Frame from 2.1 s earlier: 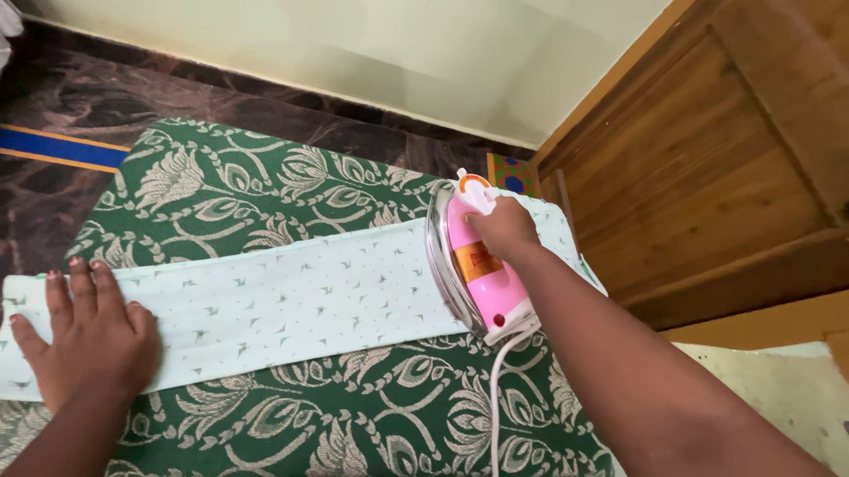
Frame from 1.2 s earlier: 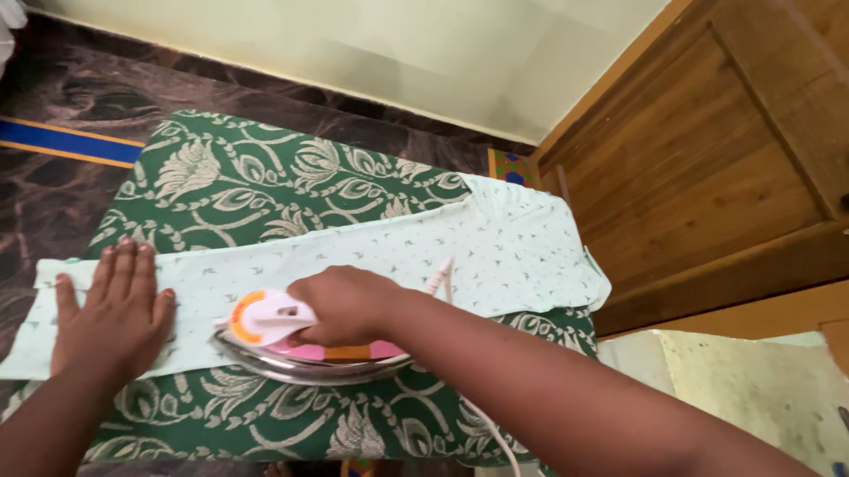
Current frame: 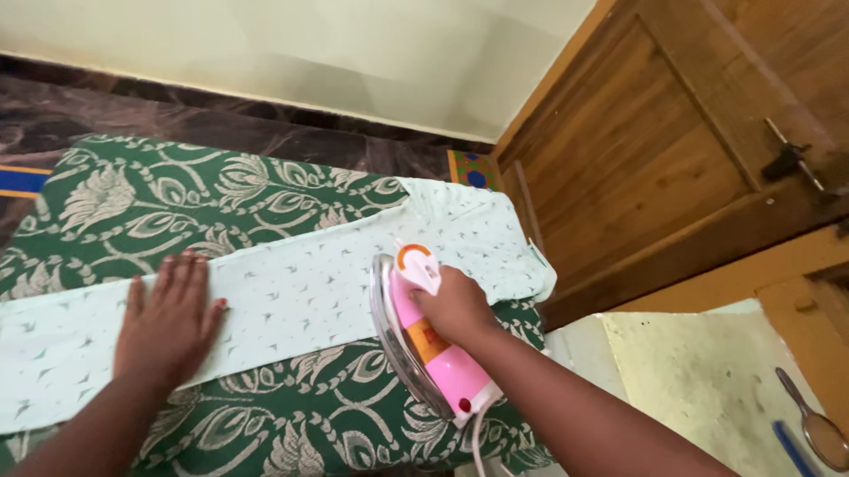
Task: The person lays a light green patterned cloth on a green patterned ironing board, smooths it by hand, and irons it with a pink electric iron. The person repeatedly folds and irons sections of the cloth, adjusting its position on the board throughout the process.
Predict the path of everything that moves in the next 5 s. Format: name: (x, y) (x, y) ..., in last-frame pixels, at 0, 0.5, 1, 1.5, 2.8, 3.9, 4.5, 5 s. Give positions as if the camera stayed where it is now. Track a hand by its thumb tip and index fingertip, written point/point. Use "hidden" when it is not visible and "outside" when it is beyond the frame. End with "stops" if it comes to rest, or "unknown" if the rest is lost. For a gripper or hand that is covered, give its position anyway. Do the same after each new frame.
pink electric iron: (431, 334) (437, 281) (427, 273) (325, 304) (112, 376) (43, 375) outside (16, 409)
light green patterned shirt: (318, 285) (318, 285) (318, 285) (318, 285) (260, 302) (247, 302) (230, 306) (252, 303)
left hand: (222, 301)/(200, 255) (235, 304)/(212, 258) (196, 314)/(163, 268) (140, 322)/(111, 275) outside outside outside outside
right hand: (412, 294)/(431, 287) (421, 244)/(439, 240) (406, 234)/(424, 234) (283, 263)/(303, 262) (12, 356)/(70, 327) outside/(53, 312) outside outside/(42, 330)

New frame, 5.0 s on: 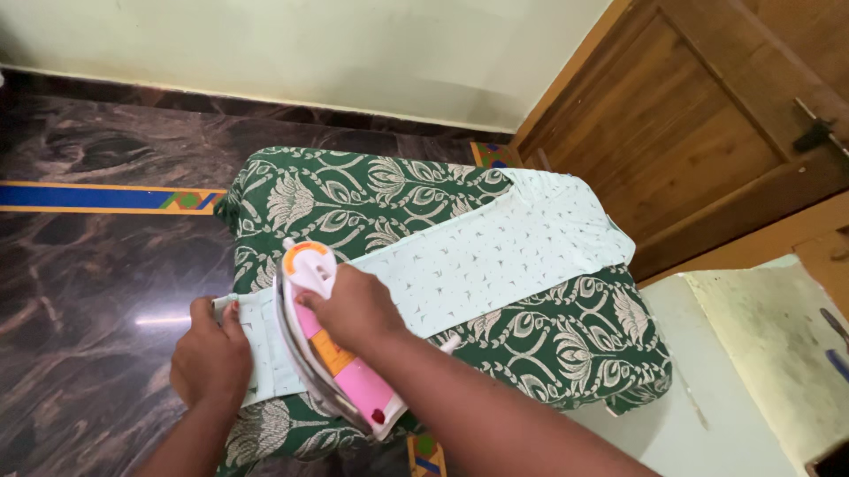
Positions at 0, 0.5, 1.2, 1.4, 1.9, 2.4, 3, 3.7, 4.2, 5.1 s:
pink electric iron: (337, 344) (425, 280) (407, 273) (366, 281) (349, 280) (370, 308) (386, 351) (581, 302) (608, 306) (610, 302)
light green patterned shirt: (458, 265) (482, 252) (472, 285) (453, 301) (485, 235) (466, 256) (465, 266) (447, 261) (447, 261) (468, 246)
left hand: (231, 305)/(212, 306) (229, 305)/(218, 313) (225, 312)/(213, 322) (226, 309)/(213, 317) (217, 305)/(207, 314) (220, 306)/(210, 311) (230, 302)/(217, 315) (253, 284)/(238, 269) (478, 320)/(480, 277) (463, 286)/(471, 248)
right hand: (297, 299)/(332, 291) (397, 242)/(417, 236) (393, 282)/(392, 258) (348, 292)/(348, 266) (318, 284)/(324, 257) (330, 268)/(346, 268) (351, 313)/(379, 305) (569, 261)/(581, 266) (594, 267)/(604, 272) (596, 264)/(604, 273)

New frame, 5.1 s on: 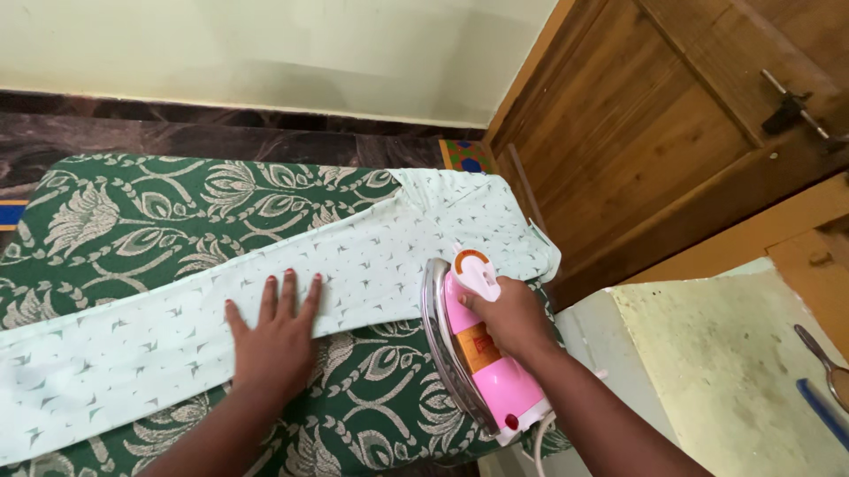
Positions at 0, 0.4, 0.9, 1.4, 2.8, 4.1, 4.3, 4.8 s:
pink electric iron: (483, 347) (479, 348) (480, 351) (478, 355) (358, 410) (291, 396) stops
light green patterned shirt: (338, 272) (344, 274) (361, 284) (383, 259) (356, 259) stops
left hand: (298, 330)/(317, 280) (392, 331)/(396, 280) (313, 254)/(289, 240) (369, 220)/(366, 208) (177, 319)/(162, 280) (168, 298)/(150, 269) (158, 300)/(147, 288) (151, 306)/(153, 301)
right hand: (465, 299)/(483, 308) (459, 298)/(484, 310) (462, 301)/(482, 307) (461, 305)/(483, 311) (345, 371)/(369, 359) (260, 343)/(301, 338) (262, 342)/(305, 339) (259, 343)/(306, 344)

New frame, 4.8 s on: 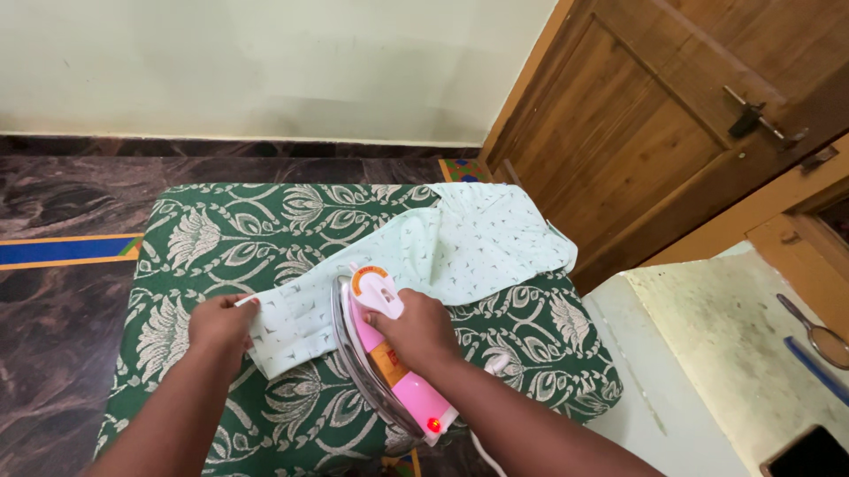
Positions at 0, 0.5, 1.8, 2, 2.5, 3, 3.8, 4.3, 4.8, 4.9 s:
pink electric iron: (391, 358) (344, 337) (266, 333) (269, 356) (290, 403) (251, 321) (283, 418) (255, 336) (259, 375) (269, 394)
left hand: (257, 301)/(254, 299) (258, 312)/(253, 320) (169, 357)/(175, 314) (168, 352)/(177, 312) (155, 353)/(161, 310) (150, 355)/(143, 307) (148, 350)/(150, 300) stops
right hand: (365, 317)/(396, 319) (307, 296)/(341, 294) (220, 303)/(260, 287) (226, 327)/(267, 309) (257, 368)/(295, 355) (211, 283)/(250, 274) (252, 391)/(289, 372) (221, 299)/(255, 290) (222, 351)/(256, 332) (239, 369)/(269, 349)

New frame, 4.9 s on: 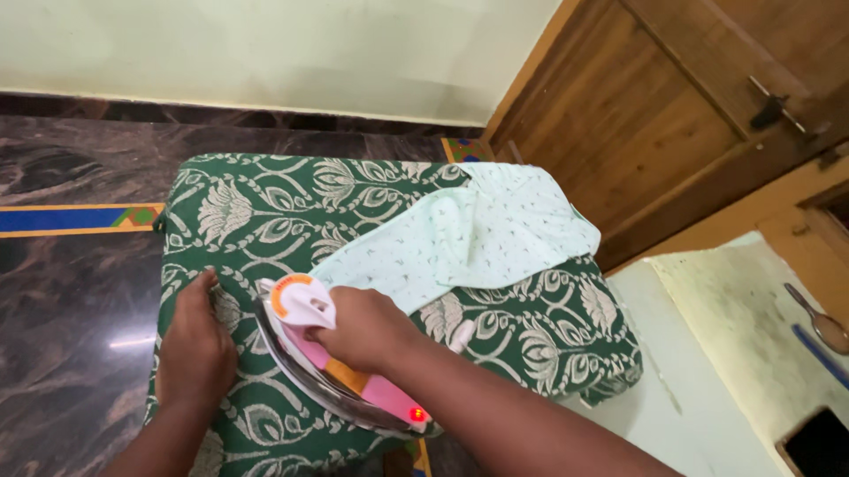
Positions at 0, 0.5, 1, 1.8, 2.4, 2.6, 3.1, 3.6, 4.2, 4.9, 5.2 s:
pink electric iron: (338, 363) (378, 350) (361, 271) (508, 225) (505, 218) (499, 225) (475, 250) (509, 319) (647, 382) outside (825, 263)
left hand: (210, 312)/(208, 271) (208, 313)/(208, 272) (213, 328)/(197, 270) (371, 287)/(338, 254) (352, 298)/(315, 266) (347, 298)/(315, 267) (325, 316)/(302, 281) (309, 323)/(292, 275) (354, 307)/(346, 259) (595, 234)/(601, 200) (587, 237)/(598, 194)
right hand: (310, 338)/(334, 319) (335, 342)/(365, 331) (309, 300)/(335, 287) (412, 247)/(432, 241) (433, 211)/(440, 208) (420, 222)/(427, 218) (379, 246)/(382, 239) (415, 293)/(412, 286) (587, 335)/(588, 323) outside (827, 263)/outside

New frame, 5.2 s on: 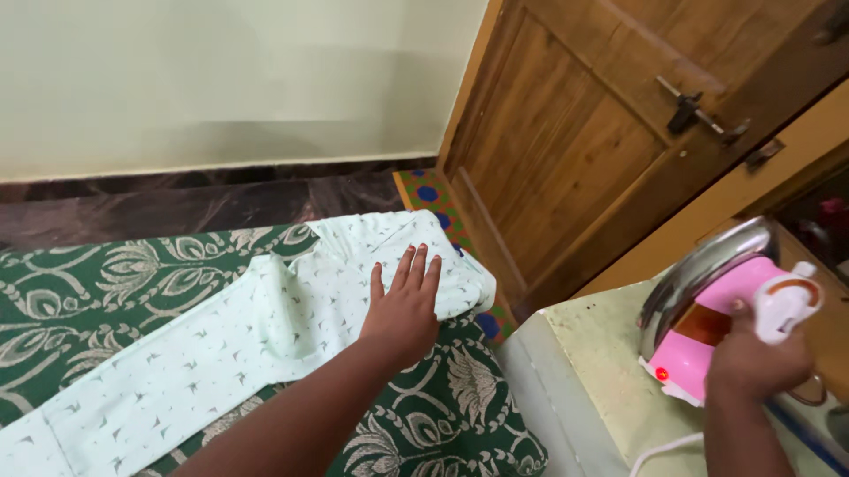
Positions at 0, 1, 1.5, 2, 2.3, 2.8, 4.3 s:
pink electric iron: (719, 318) (750, 367) (738, 362) (673, 404) (673, 404) (673, 404) hidden
light green patterned shirt: (285, 318) (285, 318) (285, 318) (285, 318) (289, 329) (270, 336) (202, 338)
left hand: (422, 314)/(432, 258) (297, 379)/(300, 316) (215, 430)/(227, 364) outside/(101, 406) outside/(15, 465) outside outside
right hand: (741, 307)/(771, 313) (733, 365)/(760, 363) (688, 391)/(754, 419) (406, 391)/(412, 338) (404, 350)/(387, 314) (456, 275)/(448, 264) (362, 200)/(367, 196)

